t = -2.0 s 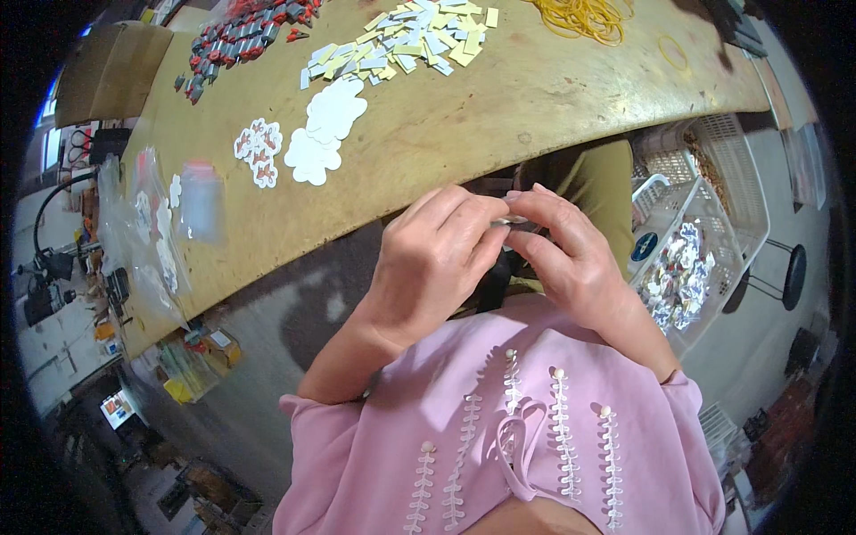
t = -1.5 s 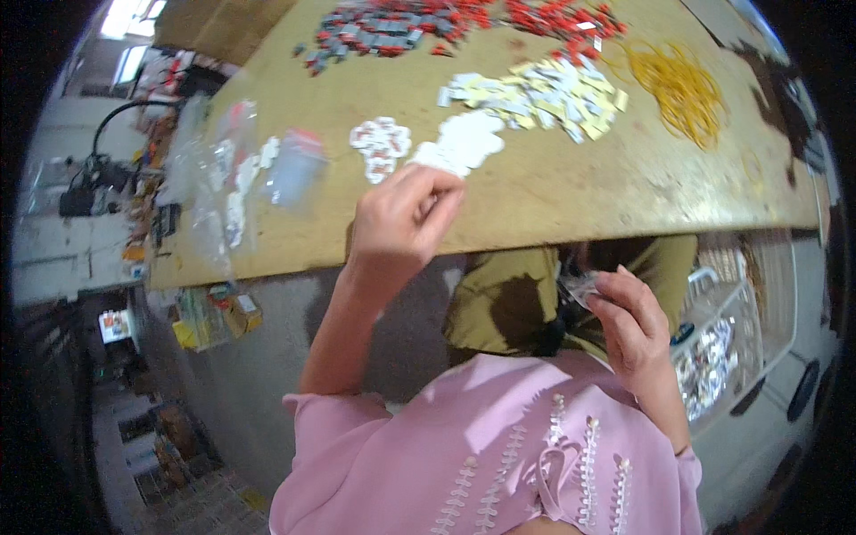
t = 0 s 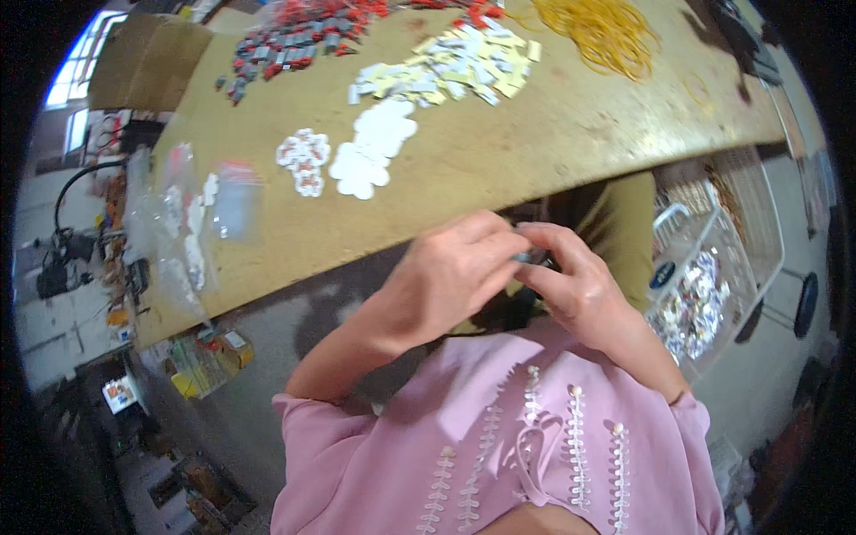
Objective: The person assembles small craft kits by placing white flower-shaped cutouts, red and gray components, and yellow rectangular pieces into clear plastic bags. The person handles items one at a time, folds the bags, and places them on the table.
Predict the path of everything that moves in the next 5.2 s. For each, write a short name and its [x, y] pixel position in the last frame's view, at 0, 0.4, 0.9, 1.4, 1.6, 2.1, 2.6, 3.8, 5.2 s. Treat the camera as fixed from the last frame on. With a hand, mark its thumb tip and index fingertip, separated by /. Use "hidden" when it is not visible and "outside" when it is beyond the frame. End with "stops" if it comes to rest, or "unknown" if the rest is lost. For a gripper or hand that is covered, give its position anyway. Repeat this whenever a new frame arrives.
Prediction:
clear zip bag: [531, 254] [534, 247] [538, 236] [561, 246] [558, 249] [574, 244] [571, 258] [555, 277] [584, 256]
small red component: hidden hidden [521, 210] [569, 243] hidden hidden hidden hidden hidden
yellow rubber band: hidden hidden hidden hidden hidden [510, 11] [488, 53] hidden hidden
left hand: [506, 265]/[521, 242] [346, 50]/[353, 36] [504, 215]/[521, 197] [529, 101]/[529, 91] [499, 13]/[499, 10] [495, 14]/[486, 5] [481, 28]/[480, 28] [524, 305]/[539, 277] [536, 277]/[531, 275]
right hand: [531, 287]/[525, 269] [556, 275]/[537, 259] [549, 270]/[543, 251] [570, 277]/[562, 262] [570, 282]/[564, 266] [584, 271]/[581, 255] [582, 288]/[580, 268] [550, 301]/[554, 282] [623, 247]/[618, 246]

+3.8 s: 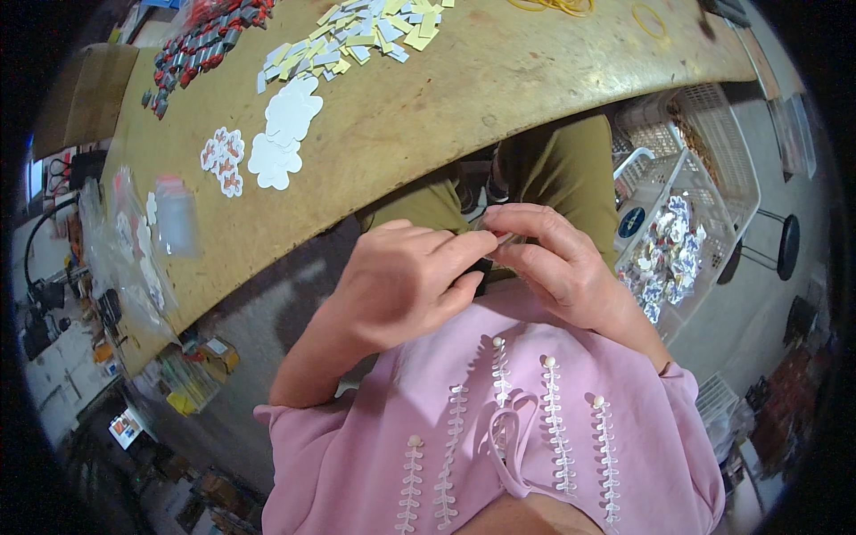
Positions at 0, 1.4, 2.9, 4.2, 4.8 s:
clear zip bag: [503, 242] [536, 214] hidden hidden hidden
clear zip bag: hidden hidden [365, 246] [456, 229] [446, 259]
left hand: [472, 277]/[484, 245] [481, 245]/[473, 243] [347, 250]/[336, 254] [438, 265]/[428, 263] [315, 132]/[285, 105]
right hand: [501, 269]/[501, 248] [580, 200]/[573, 200] [435, 249]/[434, 241] [483, 217]/[481, 204] [485, 272]/[463, 260]

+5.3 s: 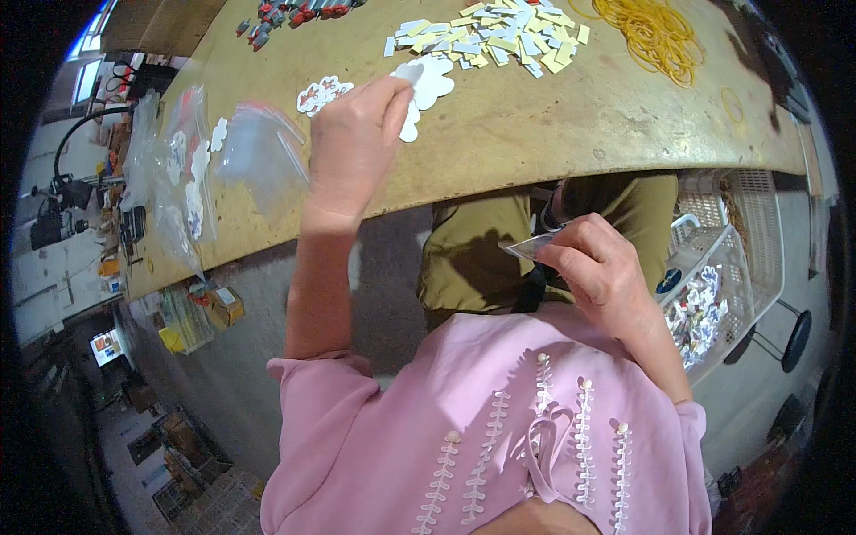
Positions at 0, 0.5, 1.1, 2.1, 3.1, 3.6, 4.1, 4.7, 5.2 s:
clear zip bag: [530, 247] [532, 244] [531, 226] [523, 244] [543, 247] [542, 243] [533, 256] [555, 246] [567, 238]
large white flower cutout: [408, 76] [415, 86] [392, 107] [513, 242] hidden hidden hidden hidden hidden
small printed flower cutout: hidden hidden hidden [331, 132] [314, 126] [299, 131] [526, 254] hidden hidden
left hand: [415, 99]/[404, 94] [414, 96]/[402, 97] [384, 106]/[378, 103] [498, 250]/[507, 230] [326, 133]/[319, 129] [294, 146]/[292, 139] [508, 259]/[505, 260] [462, 60]/[462, 43] [460, 55]/[454, 41]
right hand: [558, 270]/[547, 255] [563, 265]/[552, 250] [561, 253]/[556, 238] [536, 272]/[528, 253] [567, 265]/[555, 252] [564, 267]/[555, 250] [533, 288]/[530, 265] [572, 271]/[567, 254] [585, 264]/[584, 248]

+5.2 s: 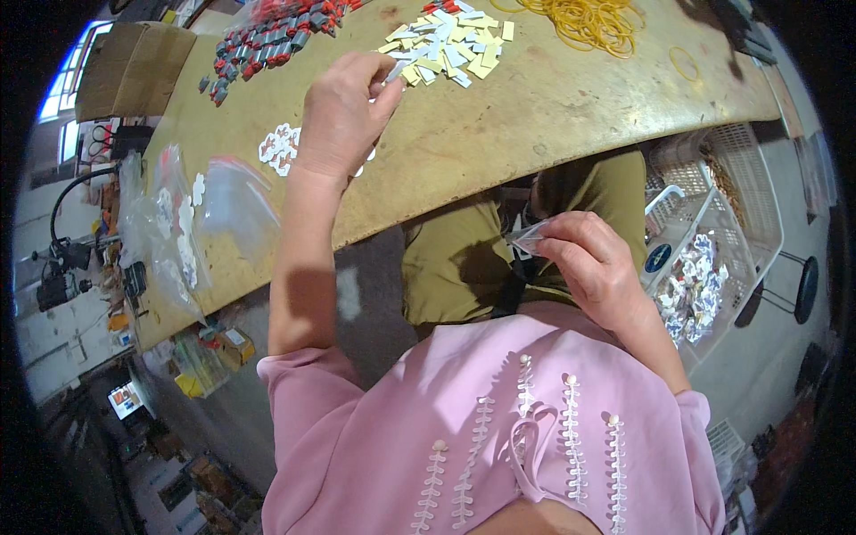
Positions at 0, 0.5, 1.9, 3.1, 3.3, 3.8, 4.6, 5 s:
gray component with red cap: hidden hidden hidden [494, 216] [521, 220] hidden hidden hidden
small red component: hidden hidden hidden hidden hidden [331, 16] [395, 54] hidden
left hand: [395, 80]/[387, 67] [388, 74]/[373, 72] [495, 269]/[506, 257] [469, 217]/[469, 184] [501, 236]/[516, 217] [337, 29]/[325, 23] [387, 68]/[387, 59] [512, 228]/[528, 215]
right hand: [552, 261]/[547, 246] [554, 263]/[551, 246] [540, 286]/[527, 259] [525, 255]/[515, 236] [529, 256]/[516, 241] [561, 261]/[539, 245] [555, 259]/[546, 242] [535, 261]/[531, 244]

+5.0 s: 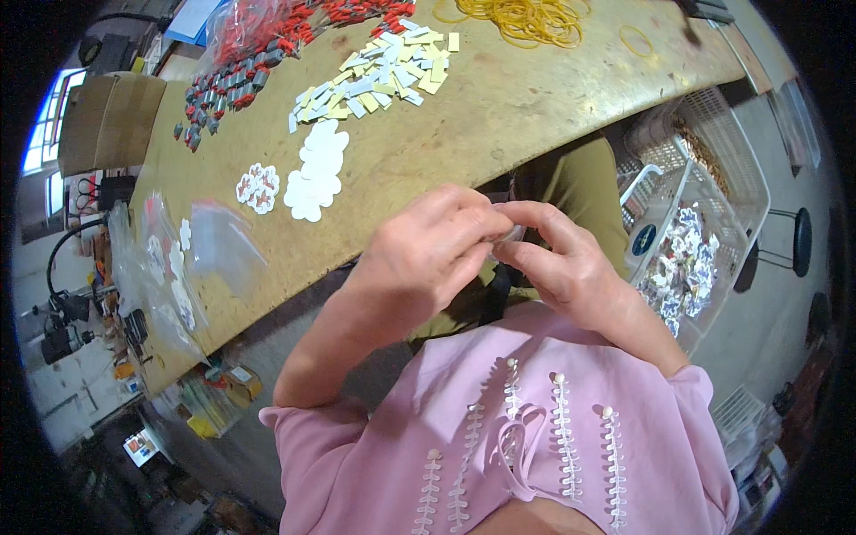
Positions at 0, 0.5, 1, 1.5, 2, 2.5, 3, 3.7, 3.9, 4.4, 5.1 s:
clear zip bag: hidden hidden hidden hidden hidden hidden hidden [248, 251] [253, 251] [470, 265] [487, 244]
yellow rubber band: hidden [455, 14] [430, 60] [511, 226] hidden hidden hidden hidden hidden hidden hidden
left hand: [480, 235]/[492, 220] [448, 26]/[437, 15] [427, 55]/[423, 53] [485, 258]/[499, 241] [478, 274]/[473, 224] [478, 246]/[481, 241] [504, 238]/[498, 234] [252, 260]/[249, 269] [258, 263]/[256, 271] [451, 264]/[435, 257] [461, 244]/[459, 243]
right hand: [510, 264]/[504, 248] [532, 257]/[522, 243] [547, 249]/[532, 232] [515, 261]/[505, 246] [518, 264]/[508, 249] [527, 235]/[521, 220] [527, 232]/[523, 227] [709, 212]/[708, 210] [650, 196]/[644, 189] [479, 270]/[482, 280] [488, 251]/[497, 268]

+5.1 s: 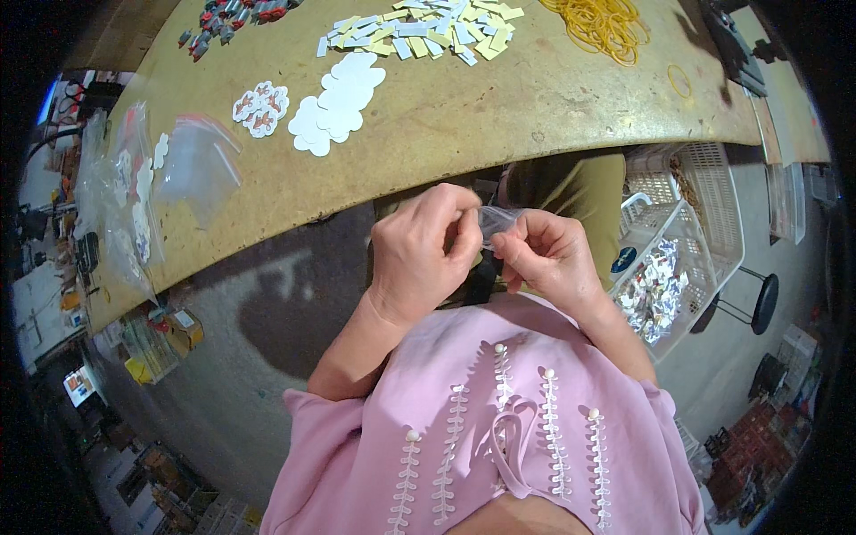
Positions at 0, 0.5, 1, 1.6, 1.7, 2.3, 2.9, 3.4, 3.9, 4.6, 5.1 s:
clear zip bag: [496, 223] [484, 260] [487, 250] [473, 213] [472, 221] [469, 235] [467, 233] [473, 244] [479, 232] [469, 220] [469, 218]
large white flower cutout: [340, 107] [340, 107] [337, 120] [404, 168] [459, 204] [470, 228] [468, 230] [471, 243] [475, 231] [463, 213] [463, 207]
small printed flower cutout: hidden hidden hidden hidden hidden hidden hidden [256, 123] [267, 124] [474, 260] [479, 242]
left hand: [469, 218]/[470, 215] [464, 273]/[463, 263] [352, 138]/[335, 103] [391, 192]/[388, 173] [430, 214]/[427, 197] [439, 232]/[440, 221] [451, 253]/[455, 235] [357, 169]/[346, 150] [267, 130]/[263, 120] [428, 259]/[430, 248] [454, 261]/[461, 253]
right hand: [494, 231]/[498, 251] [504, 262]/[498, 248] [521, 266]/[504, 250] [503, 243]/[493, 227] [498, 246]/[489, 229] [489, 258]/[480, 242] [498, 249]/[483, 234] [507, 254]/[496, 244] [506, 248]/[496, 237] [496, 268]/[491, 245] [491, 268]/[489, 243]

